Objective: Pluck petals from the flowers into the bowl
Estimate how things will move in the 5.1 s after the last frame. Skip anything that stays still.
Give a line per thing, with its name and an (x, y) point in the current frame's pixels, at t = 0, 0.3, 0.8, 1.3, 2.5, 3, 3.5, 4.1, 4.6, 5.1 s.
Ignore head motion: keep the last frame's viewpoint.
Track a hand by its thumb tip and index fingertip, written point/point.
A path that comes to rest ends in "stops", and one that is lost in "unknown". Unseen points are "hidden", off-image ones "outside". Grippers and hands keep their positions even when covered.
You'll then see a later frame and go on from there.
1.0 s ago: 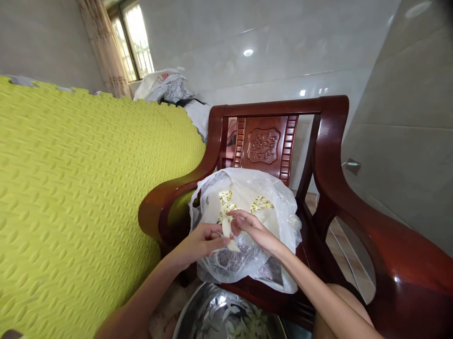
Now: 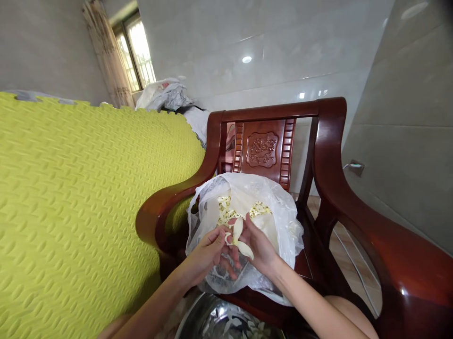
pale yellow-white flower: (237, 239) (235, 243) (224, 251) (223, 249) (224, 244) (221, 240) (219, 246) (230, 238) (226, 236) (229, 230)
left hand: (228, 229)/(228, 242) (221, 227)/(224, 244) (220, 225)/(218, 244) (220, 227)/(218, 234) (216, 221)/(221, 232) (213, 220)/(214, 225) (219, 225)/(215, 225) (225, 227)/(226, 222) (229, 245)/(217, 215) (226, 240)/(204, 207)
right hand: (244, 214)/(230, 224) (246, 223)/(241, 235) (232, 235)/(236, 244) (229, 233)/(234, 241) (246, 223)/(239, 246) (230, 227)/(233, 232) (225, 228)/(232, 233) (230, 227)/(233, 228) (242, 219)/(231, 229) (240, 227)/(240, 230)

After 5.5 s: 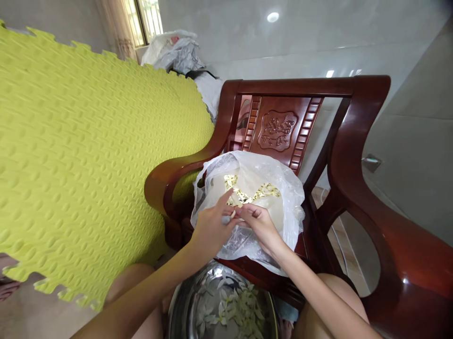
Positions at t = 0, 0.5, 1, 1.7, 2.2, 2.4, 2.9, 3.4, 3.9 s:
pale yellow-white flower: (234, 214) (237, 214) (237, 213) (246, 208) (251, 202) (249, 204) (242, 211) (239, 217) (234, 210)
left hand: (240, 220)/(235, 193) (241, 218)/(238, 218) (238, 218)/(238, 218) (234, 216)/(233, 221) (183, 179)/(186, 182) (219, 211)/(216, 215) (233, 213)/(230, 217) (242, 210)/(242, 215) (235, 205)/(234, 211)
right hand: (237, 209)/(237, 215) (236, 215)/(238, 218) (238, 213)/(236, 216) (237, 212)/(236, 212) (247, 205)/(249, 202) (246, 202)/(247, 209) (245, 206)/(249, 215) (237, 211)/(235, 216) (244, 205)/(240, 206)

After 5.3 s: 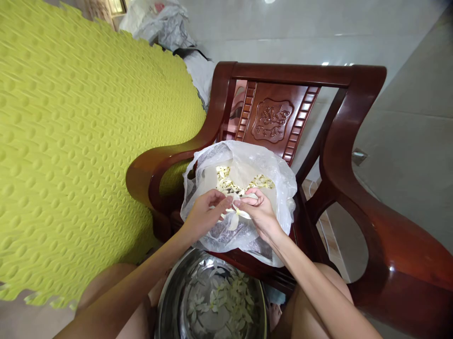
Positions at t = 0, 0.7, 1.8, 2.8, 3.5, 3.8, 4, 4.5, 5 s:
pale yellow-white flower: (237, 209) (242, 209) (235, 200) (231, 205) (236, 204) (233, 204) (231, 202) (234, 208) (231, 207)
left hand: (234, 198)/(229, 204) (243, 215)/(236, 210) (229, 204)/(223, 200) unknown
right hand: (236, 203)/(248, 196) (240, 198)/(261, 200) (255, 190)/(251, 192) (240, 210)/(242, 218) (232, 216)/(218, 212) (235, 217)/(230, 225) (236, 208)/(231, 216) (251, 204)/(237, 195) (235, 219)/(238, 203)

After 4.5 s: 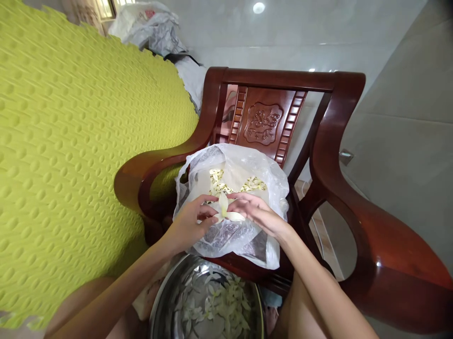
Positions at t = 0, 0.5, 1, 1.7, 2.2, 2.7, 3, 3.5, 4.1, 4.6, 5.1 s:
pale yellow-white flower: (225, 211) (222, 210) (218, 214) (223, 213) (219, 206) (187, 178) (226, 210) (227, 211) (230, 205) (226, 212) (226, 219)
thin white petal layer: hidden hidden hidden hidden hidden hidden hidden hidden (195, 236) (214, 222) (197, 229)
left hand: (221, 217)/(219, 203) (214, 216)/(216, 204) (210, 221)/(216, 207) (221, 215)/(223, 214) (203, 194)/(202, 199) (181, 178)/(182, 181) (220, 209)/(221, 211) (223, 209)/(225, 212) (197, 227)/(194, 235) (214, 212)/(216, 222) (197, 226)/(193, 237)
right hand: (241, 206)/(228, 198) (227, 222)/(229, 205) (219, 223)/(240, 212) (224, 218)/(247, 211) (225, 215)/(235, 217) (230, 213)/(217, 213) (232, 203)/(225, 209) (223, 220)/(234, 220) (228, 214)/(230, 215) (221, 222)/(227, 222) (222, 234)/(226, 234)

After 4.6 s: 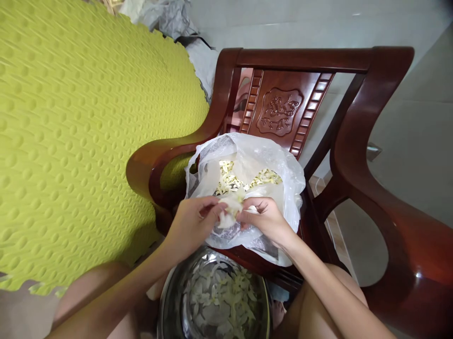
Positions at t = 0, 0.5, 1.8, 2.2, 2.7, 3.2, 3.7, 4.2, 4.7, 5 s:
pale yellow-white flower: (239, 204) (238, 212) (235, 207) (234, 211) (236, 214) (231, 217) (228, 214) (239, 200) (239, 214) (230, 206)
thin white petal layer: (225, 215) (206, 220) hidden hidden hidden hidden hidden hidden hidden hidden
thin white petal layer: hidden hidden hidden hidden hidden hidden hidden (203, 194) (209, 256) hidden
left hand: (226, 204)/(227, 214) (207, 218)/(203, 229) (225, 212)/(221, 209) (236, 217)/(234, 229) (238, 219)/(233, 235) (225, 223)/(232, 231) (224, 218)/(229, 211) (193, 195)/(191, 203) (208, 242)/(206, 242) (211, 224)/(212, 210)
right hand: (233, 215)/(239, 216) (234, 228)/(237, 227) (239, 216)/(239, 207) (233, 221)/(233, 204) (230, 229)/(232, 208) (235, 224)/(225, 212) (234, 219)/(228, 210) (248, 205)/(251, 207) (246, 217)/(252, 217) (238, 217)/(248, 218)

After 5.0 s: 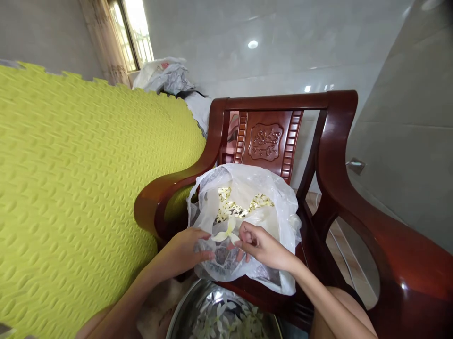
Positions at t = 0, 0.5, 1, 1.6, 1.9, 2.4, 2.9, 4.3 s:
pale yellow-white flower: (228, 233) (222, 238) (225, 235) (227, 240) (224, 249) (221, 247) (225, 246) (224, 246)
left hand: (213, 251)/(213, 237) (221, 243)/(217, 232) (228, 246)/(221, 232) (229, 237)/(224, 233) (228, 236)/(225, 231) (225, 235)/(225, 230) (229, 236)/(231, 233) (228, 237)/(224, 229)
right hand: (235, 242)/(244, 242) (229, 249)/(238, 247) (232, 245)/(226, 235) (230, 243)/(227, 245) (221, 246)/(224, 245) (222, 241)/(222, 245) (224, 240)/(224, 246) (224, 241)/(224, 242)

